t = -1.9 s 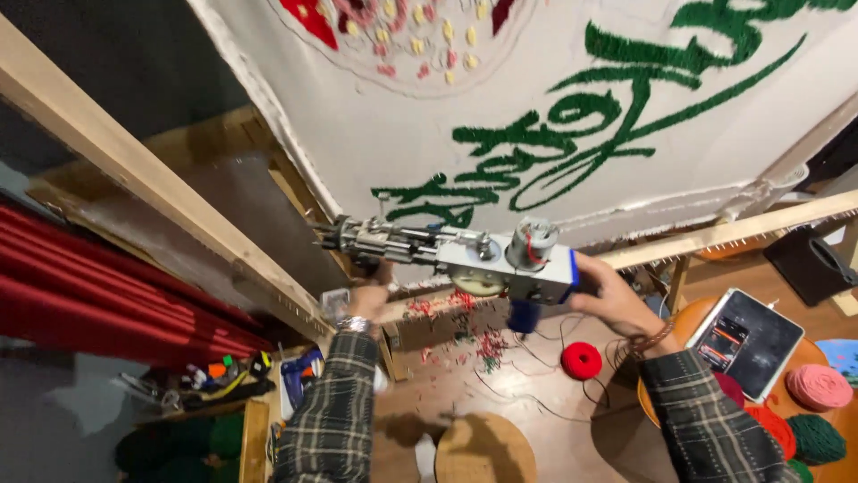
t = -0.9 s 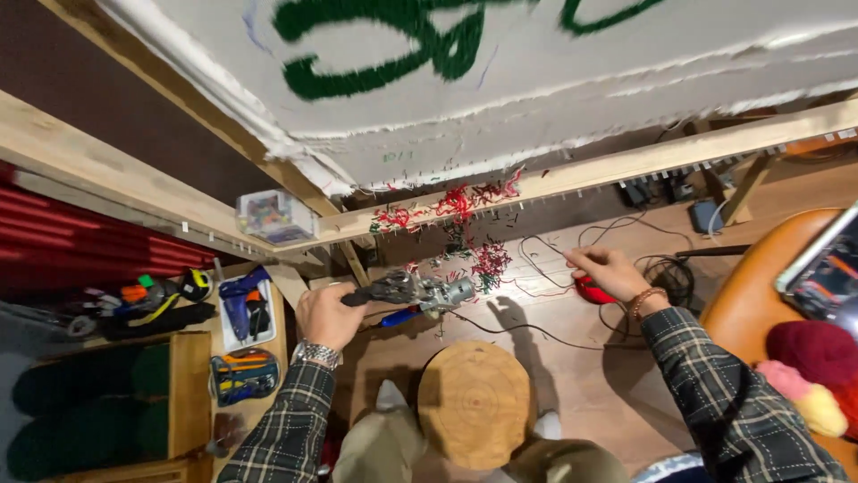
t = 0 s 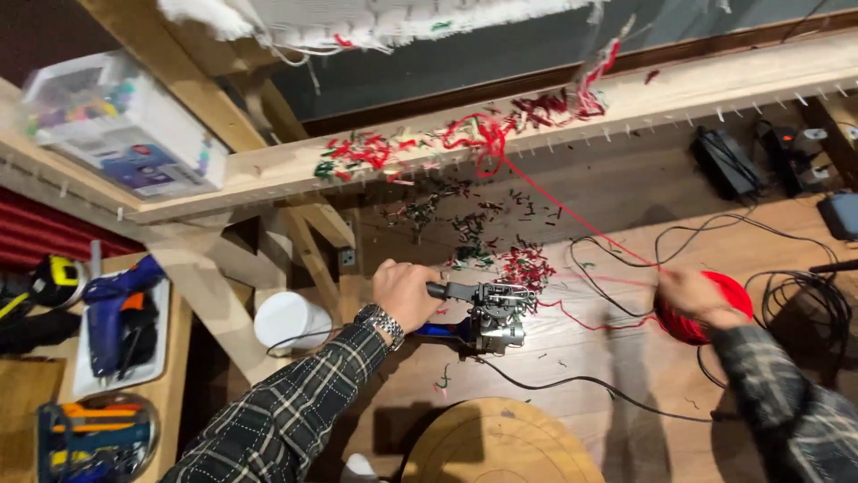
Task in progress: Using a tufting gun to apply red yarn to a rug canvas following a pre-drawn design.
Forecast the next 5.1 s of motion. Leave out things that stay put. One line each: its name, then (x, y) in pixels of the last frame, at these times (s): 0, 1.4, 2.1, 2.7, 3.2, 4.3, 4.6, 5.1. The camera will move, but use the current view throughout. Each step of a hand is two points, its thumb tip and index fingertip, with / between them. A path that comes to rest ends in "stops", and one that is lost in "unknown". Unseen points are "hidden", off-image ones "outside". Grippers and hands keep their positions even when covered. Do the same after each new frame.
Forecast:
tufting gun: (491, 317) (539, 335) (552, 344) stops
red yarn strand: (590, 225) (661, 291) (650, 280) (629, 170) (603, 273) (627, 268) (635, 218) (605, 268)
left hand: (436, 292)/(442, 296) (492, 317)/(486, 317) (531, 331)/(515, 295) (520, 75)/(530, 97) (537, 130)/(545, 148) (612, 188)/(619, 188) (612, 208)/(619, 209) (580, 179)/(583, 180)
right hand: (656, 270)/(655, 292) (689, 256)/(678, 269) (666, 240)/(651, 248) (727, 288)/(750, 309) outside/(824, 256) (705, 274)/(695, 244) (639, 219)/(624, 233) (719, 298)/(736, 322)

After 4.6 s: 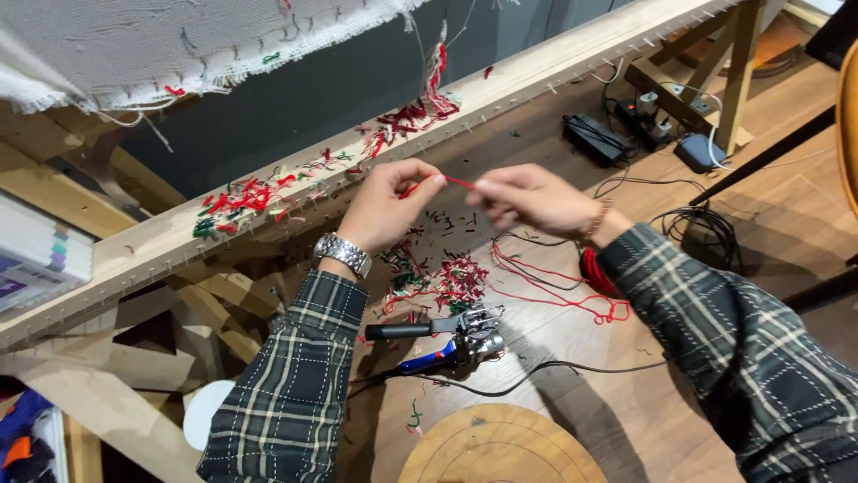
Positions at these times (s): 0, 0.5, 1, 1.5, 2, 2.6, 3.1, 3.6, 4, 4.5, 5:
red yarn strand: (463, 184) (477, 244) (452, 183) (487, 197) (456, 194) (487, 162) (484, 190) (454, 212) (466, 229) (484, 268) (510, 305)
wire yarn threader with tassel: (437, 67) (437, 67) (437, 67) (437, 67) (437, 67) (419, 46) (415, 73) (413, 258) (403, 219) (446, 229) (477, 281)
left hand: (440, 182)/(450, 182) (400, 163)/(408, 164) (408, 189)/(415, 185) (400, 184)/(410, 181) (386, 143)/(391, 132) (380, 132)/(382, 122) (378, 119)/(373, 105) (413, 163)/(428, 157) (437, 202)/(440, 196) (461, 244)/(460, 241) (473, 275)/(475, 284)
right hand: (479, 188)/(474, 206) (600, 246)/(622, 262) (490, 183)/(480, 190) (564, 179)/(558, 170) (431, 136)/(419, 123) outside (439, 10)/(443, 17) (416, 141)/(418, 141) (450, 174)/(445, 166) (491, 252)/(478, 259) (491, 284)/(481, 276)

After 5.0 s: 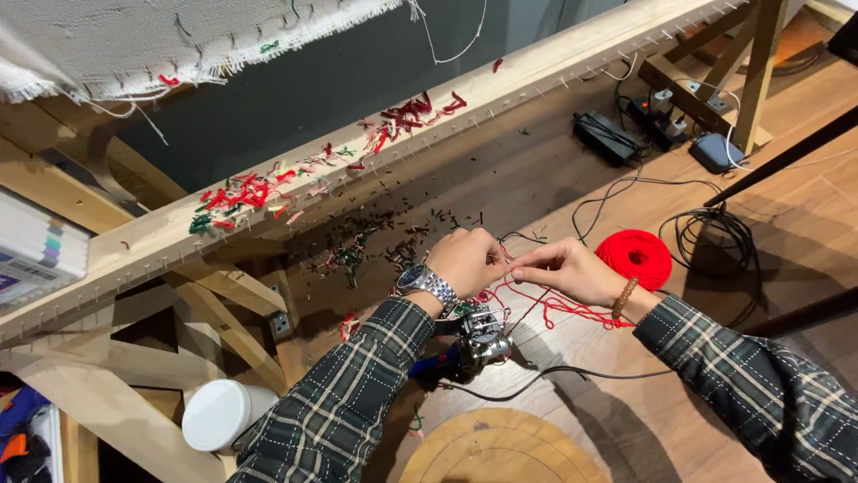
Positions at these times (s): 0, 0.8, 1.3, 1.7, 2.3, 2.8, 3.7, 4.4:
red yarn strand: (536, 301) (531, 284) (526, 285) (533, 307) (533, 312) (523, 290) (518, 283) (515, 280)
wire yarn threader with tassel: (504, 274) (507, 276) (503, 278) (511, 279) (508, 277) (499, 276) (498, 280) (486, 273)
left hand: (499, 268)/(500, 277) (514, 276)/(509, 273) (500, 279)/(502, 275) (511, 288)/(513, 270) (512, 276)/(515, 273) (502, 258)/(506, 257) (498, 275)/(503, 269) (477, 248)/(486, 253)
right hand: (516, 278)/(505, 270) (521, 313)/(511, 306) (525, 302)/(516, 304) (519, 285)/(509, 285) (508, 286)/(501, 273) (513, 314)/(507, 306) (509, 318)/(500, 303) (502, 305)/(497, 292)

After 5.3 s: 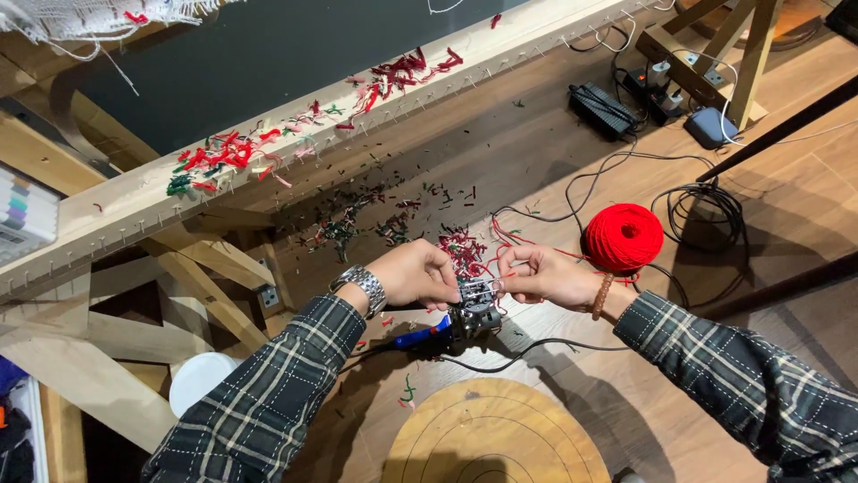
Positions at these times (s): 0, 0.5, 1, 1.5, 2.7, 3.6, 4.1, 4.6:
red yarn strand: (504, 255) (506, 254) (506, 257) (521, 273) (522, 279) (520, 276) (521, 276) (510, 272)
wire yarn threader with tassel: (466, 291) (473, 295) (484, 292) (501, 281) (506, 278) (506, 275) (509, 278) (496, 268)
left hand: (459, 301)/(456, 292) (465, 305)/(462, 292) (481, 302)/(474, 278) (511, 293)/(508, 283) (505, 283)/(508, 276) (507, 278)/(511, 277) (509, 284)/(511, 278) (498, 267)/(499, 271)
right hand: (496, 287)/(495, 278) (492, 296)/(483, 285) (503, 290)/(496, 284) (526, 282)/(518, 275) (523, 283)/(510, 280) (521, 274)/(507, 263) (525, 276)/(513, 265) (518, 286)/(508, 273)

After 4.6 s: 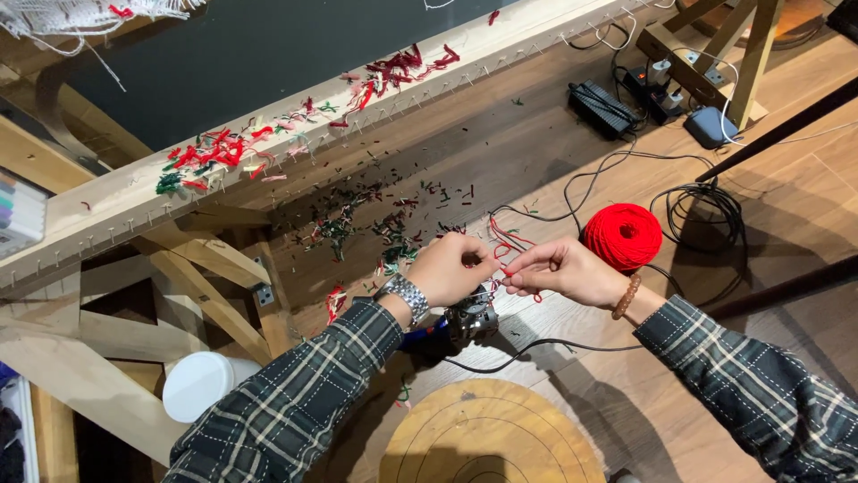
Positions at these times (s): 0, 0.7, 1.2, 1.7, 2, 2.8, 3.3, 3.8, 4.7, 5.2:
tufting gun: (468, 322) (468, 322) (468, 322) (468, 322) (468, 322) (468, 322) (445, 314) (453, 311) outside hidden
red yarn strand: (507, 271) (507, 268) (498, 280) (490, 283) (493, 281) (530, 262) stops
wire yarn threader with tassel: (493, 267) (483, 265) (463, 285) (419, 289) (376, 271) (419, 239) (484, 258) (518, 245) hidden hidden
left hand: (495, 266)/(496, 269) (477, 267)/(479, 264) (452, 311)/(456, 288) (402, 297)/(407, 292) (363, 281)/(364, 283) (429, 216)/(438, 208) (437, 342)/(417, 293) (455, 317)/(418, 317) outside/(95, 90) unknown
right hand: (515, 285)/(505, 272) (513, 272)/(509, 264) (501, 285)/(496, 277) (499, 296)/(489, 284) (505, 285)/(496, 280) (457, 194)/(452, 188) (472, 130)/(469, 116) (513, 114)/(509, 104) unknown

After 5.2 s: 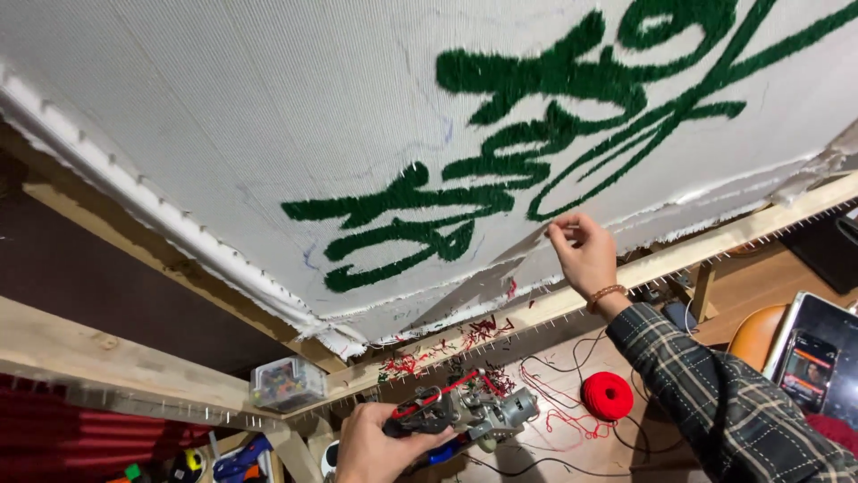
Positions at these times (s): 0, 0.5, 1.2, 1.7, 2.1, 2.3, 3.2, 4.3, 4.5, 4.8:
tufting gun: (472, 408) (469, 390) (521, 334) (612, 275) (617, 258) (643, 265) (627, 275) (419, 270) (436, 269) (448, 256)
red yarn strand: (552, 409) (552, 409) (552, 409) (552, 409) (552, 409) (552, 409) (578, 392) hidden (823, 243) outside
wire yarn threader with tassel: (513, 282) (525, 270) (554, 278) hidden hidden hidden hidden hidden hidden hidden
left hand: (447, 430)/(423, 426) (435, 412)/(409, 432) (442, 358)/(438, 394) (482, 308)/(477, 342) (494, 305)/(487, 286) (508, 296)/(492, 315) (500, 432)/(508, 360) (327, 279)/(304, 282) (320, 281)/(282, 312) (317, 272)/(275, 300)
right hand: (549, 227)/(548, 227) (553, 226)/(556, 233) (633, 407)/(600, 370) (725, 372)/(724, 375) (827, 444)/outside outside outside outside (854, 239)/(779, 218) outside/(652, 370)

